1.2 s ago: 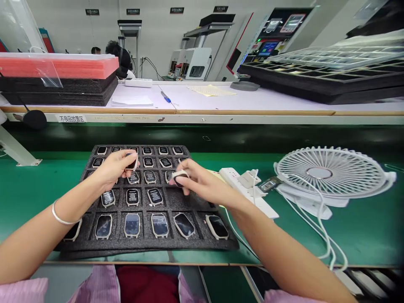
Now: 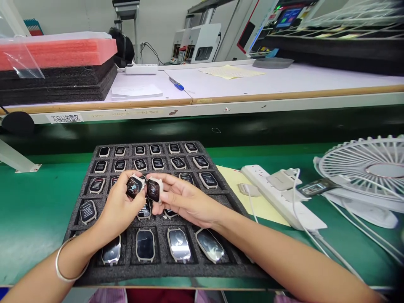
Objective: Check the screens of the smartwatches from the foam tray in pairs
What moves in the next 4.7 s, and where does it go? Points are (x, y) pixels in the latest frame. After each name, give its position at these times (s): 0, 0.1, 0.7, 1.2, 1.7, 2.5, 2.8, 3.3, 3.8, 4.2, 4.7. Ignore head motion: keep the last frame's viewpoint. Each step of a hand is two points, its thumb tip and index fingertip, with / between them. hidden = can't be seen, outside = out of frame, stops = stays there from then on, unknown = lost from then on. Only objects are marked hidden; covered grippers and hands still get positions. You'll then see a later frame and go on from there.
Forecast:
silver smartwatch body: (134, 187) (135, 186) (136, 186) (136, 187) (135, 187) (136, 188) (137, 189) (141, 182) (143, 186) stops
silver smartwatch body: (154, 189) (154, 190) (156, 190) (156, 192) (155, 191) (156, 192) (156, 193) (165, 180) (164, 182) stops
left hand: (145, 188)/(141, 176) (145, 189)/(141, 177) (146, 188)/(142, 177) (146, 188)/(143, 178) (146, 189)/(143, 178) (147, 189)/(144, 179) (147, 193)/(146, 181) (140, 175)/(140, 167) (147, 184)/(143, 175) (148, 187)/(144, 177) (149, 188)/(144, 177)
right hand: (160, 195)/(147, 178) (160, 195)/(147, 179) (162, 196)/(148, 178) (162, 198)/(148, 180) (161, 197)/(148, 179) (162, 197)/(148, 180) (162, 201)/(148, 182) (166, 175)/(158, 168) (162, 187)/(157, 172) (162, 185)/(158, 174) (163, 189)/(158, 174)

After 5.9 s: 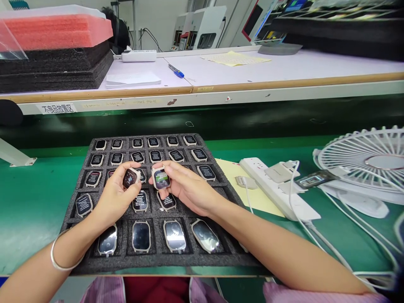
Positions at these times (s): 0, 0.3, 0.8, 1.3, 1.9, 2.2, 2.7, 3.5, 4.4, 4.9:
silver smartwatch body: (131, 178) (132, 178) (132, 179) (133, 179) (133, 180) (133, 180) (133, 181) (139, 178) stops
right hand: (162, 166)/(153, 169) (162, 167)/(153, 170) (162, 167)/(153, 171) (161, 168)/(153, 172) (161, 169)/(153, 172) (161, 169)/(152, 172) (161, 170)/(152, 173) (162, 167)/(153, 167) (162, 167)/(152, 169) (157, 183)/(153, 171)

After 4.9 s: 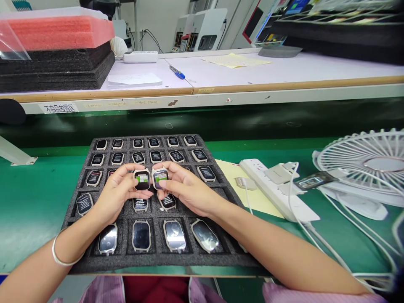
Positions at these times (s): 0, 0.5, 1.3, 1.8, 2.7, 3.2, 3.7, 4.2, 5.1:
silver smartwatch body: (142, 179) (142, 181) (141, 179) (166, 241) (139, 176) (140, 176) (143, 177) (143, 179) (142, 181)
silver smartwatch body: (160, 178) (161, 179) (159, 179) (158, 171) (168, 171) (166, 176) (166, 177) (164, 179) (163, 178)
left hand: (141, 178)/(142, 169) (144, 180)/(143, 171) (146, 180)/(141, 170) (176, 278)/(193, 209) (154, 186)/(145, 162) (143, 175)/(141, 164) (147, 182)/(143, 163) (149, 185)/(144, 168) (148, 188)/(143, 170)
right hand: (158, 183)/(154, 171) (157, 184)/(154, 173) (158, 184)/(153, 170) (159, 184)/(152, 160) (171, 176)/(163, 156) (170, 163)/(158, 164) (170, 165)/(158, 167) (168, 189)/(158, 168) (168, 190)/(156, 168)

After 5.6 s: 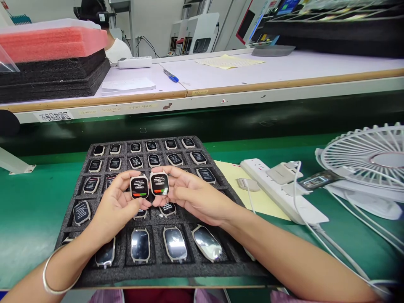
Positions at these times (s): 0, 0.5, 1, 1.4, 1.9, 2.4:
silver smartwatch body: (139, 187) (139, 187) (141, 189) (144, 195) (143, 193) (132, 172)
silver smartwatch body: (159, 183) (159, 184) (161, 185) (164, 187) (163, 186) (154, 170)
left hand: (147, 198)/(140, 176) (147, 199)/(140, 176) (146, 197)/(141, 178) (144, 194)/(144, 182) (141, 197)/(143, 180) (138, 186)/(135, 154)
right hand: (166, 196)/(152, 173) (163, 197)/(152, 173) (161, 198)/(153, 174) (158, 191)/(155, 179) (163, 199)/(155, 178) (156, 159)/(148, 156)

